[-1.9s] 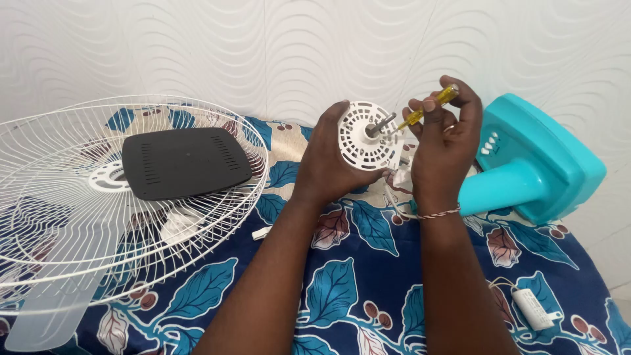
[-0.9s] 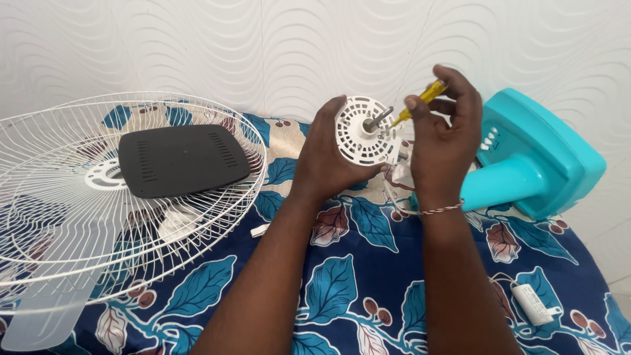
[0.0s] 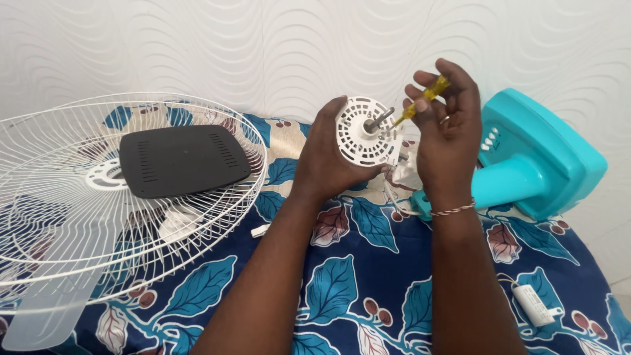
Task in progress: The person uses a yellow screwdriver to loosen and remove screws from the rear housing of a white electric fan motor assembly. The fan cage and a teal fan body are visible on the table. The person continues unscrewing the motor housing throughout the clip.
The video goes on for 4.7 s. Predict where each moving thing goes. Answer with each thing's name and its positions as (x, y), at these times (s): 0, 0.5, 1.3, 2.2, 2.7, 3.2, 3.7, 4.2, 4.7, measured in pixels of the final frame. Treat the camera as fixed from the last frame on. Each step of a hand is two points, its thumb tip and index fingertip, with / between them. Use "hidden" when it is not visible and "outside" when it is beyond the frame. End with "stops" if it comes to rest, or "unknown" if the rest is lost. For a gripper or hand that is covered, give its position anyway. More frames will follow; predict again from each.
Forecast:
yellow screwdriver: (418, 105) (422, 105) (431, 137) (434, 122) (430, 126) (427, 129) (429, 128) (419, 129) (407, 123)
left hand: (387, 171)/(341, 98) (387, 170)/(343, 97) (385, 171)/(341, 99) (387, 173)/(344, 98) (387, 174)/(347, 100) (386, 171)/(345, 87) (385, 171)/(344, 87) (379, 163)/(344, 94) (376, 159)/(367, 101)
right hand: (415, 96)/(440, 56) (428, 98)/(451, 61) (461, 98)/(450, 93) (454, 104)/(461, 96) (454, 106)/(457, 100) (451, 108)/(450, 106) (450, 109)/(449, 112) (438, 116)/(434, 118) (425, 107)/(432, 107)

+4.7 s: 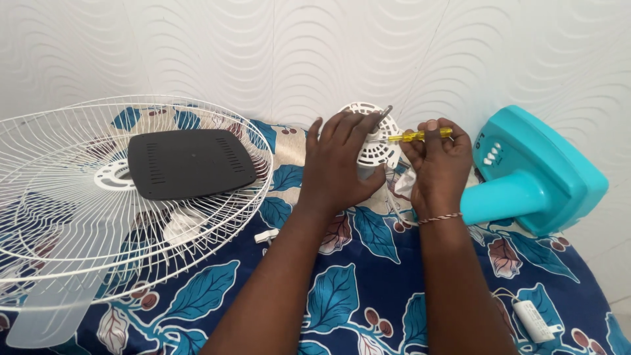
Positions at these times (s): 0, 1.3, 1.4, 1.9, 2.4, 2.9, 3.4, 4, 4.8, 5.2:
yellow screwdriver: (414, 136) (404, 127) (403, 126) (407, 128) (428, 132) (422, 130) (418, 132) (429, 104) (400, 71) (404, 76)
white fan motor assembly: (368, 137) (353, 140) (351, 140) (355, 140) (354, 145) (355, 144) (357, 140) (362, 140) stops
left hand: (382, 170)/(376, 113) (358, 141)/(357, 134) (358, 141)/(355, 134) (363, 141)/(359, 133) (362, 130)/(356, 124) (363, 111)/(362, 107) (367, 105)/(367, 102) (373, 109)/(371, 106) (375, 114)/(375, 108) (374, 115)/(374, 110)
right hand: (432, 121)/(439, 121) (416, 116)/(434, 103) (415, 115)/(433, 103) (421, 117)/(443, 103) (448, 124)/(469, 116) (444, 122)/(463, 115) (438, 121)/(456, 112) (445, 89)/(472, 67) (404, 57)/(414, 30) (408, 60)/(422, 38)

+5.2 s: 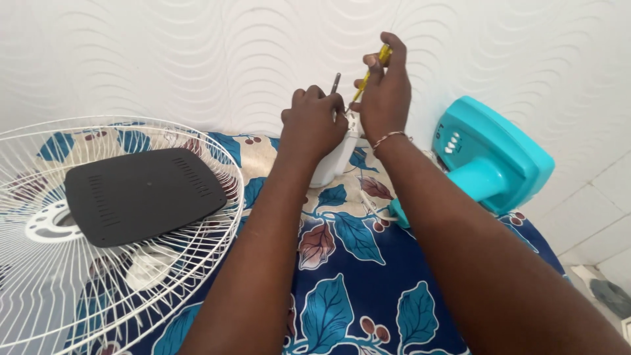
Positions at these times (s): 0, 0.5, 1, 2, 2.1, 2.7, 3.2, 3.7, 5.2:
yellow screwdriver: (368, 76) (367, 75) (371, 82) (362, 75) (363, 80) (390, 108) (389, 108) (405, 143) (370, 188)
left hand: (340, 117)/(340, 111) (346, 129)/(340, 112) (350, 132)/(343, 102) (344, 122)/(339, 111) (343, 123)/(339, 115) (343, 124)/(337, 118) (353, 124)/(336, 112) (360, 140)/(345, 119) (350, 157)/(333, 144)
right hand: (371, 60)/(381, 36) (355, 77)/(379, 36) (362, 75)/(392, 40) (353, 76)/(372, 41) (354, 74)/(372, 42) (396, 102)/(427, 83) (396, 100)/(423, 88) (415, 140)/(445, 129) (370, 186)/(394, 164)

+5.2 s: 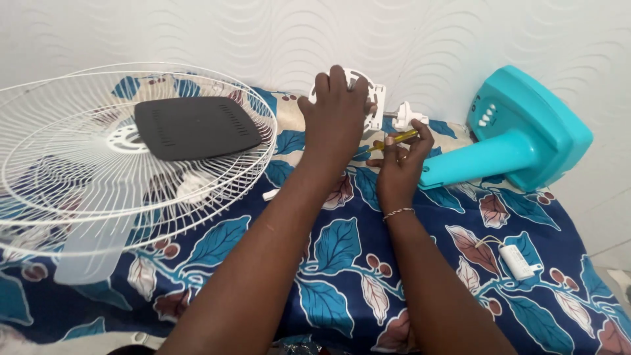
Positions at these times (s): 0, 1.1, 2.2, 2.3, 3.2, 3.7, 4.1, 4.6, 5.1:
yellow screwdriver: (388, 141) (382, 171) (382, 202) (382, 210) (385, 207) (382, 221) (385, 212) (376, 213) (384, 211)
white fan motor assembly: (350, 103) (344, 139) (353, 159) stops
left hand: (372, 108)/(357, 94) (358, 168)/(358, 145) (361, 222)/(354, 204) (358, 226)/(357, 179) (358, 211)/(363, 173) (357, 214)/(362, 181) stops
right hand: (389, 138)/(414, 120) (382, 174)/(402, 173) (380, 206)/(385, 207) (390, 209)/(387, 204) (393, 208)/(390, 201) (376, 224)/(379, 201) (385, 212)/(392, 197) (382, 213)/(375, 229) (376, 215)/(390, 214)

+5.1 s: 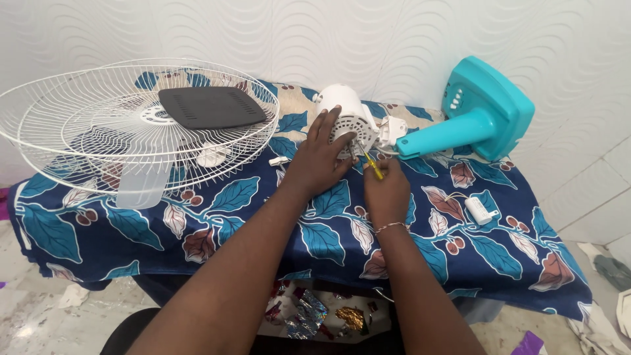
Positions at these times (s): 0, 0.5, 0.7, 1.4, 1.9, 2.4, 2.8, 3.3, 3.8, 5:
yellow screwdriver: (373, 163) (369, 163) (371, 160) (369, 163) (373, 159) (388, 158) (388, 149) (393, 144) (392, 138) (396, 134)
right hand: (366, 165)/(377, 165) (364, 164)/(381, 159) (370, 162)/(375, 170) (371, 159)/(369, 174) (371, 158)/(379, 159) (385, 152)/(389, 153) (382, 148)/(389, 145) (398, 137)/(391, 142) (396, 130)/(396, 131) (396, 127)/(401, 127)

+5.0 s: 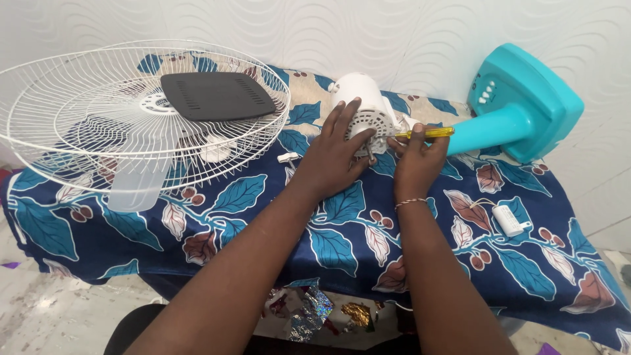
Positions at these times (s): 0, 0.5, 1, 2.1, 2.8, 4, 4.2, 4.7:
yellow screwdriver: (418, 134) (416, 132) (409, 149) (383, 164) stops
right hand: (419, 127)/(424, 126) (414, 125)/(422, 124) (399, 141)/(407, 144) (382, 166)/(379, 162) (383, 167)/(375, 165) (371, 166)/(380, 166) (381, 163)/(372, 171) (376, 168)/(385, 169)

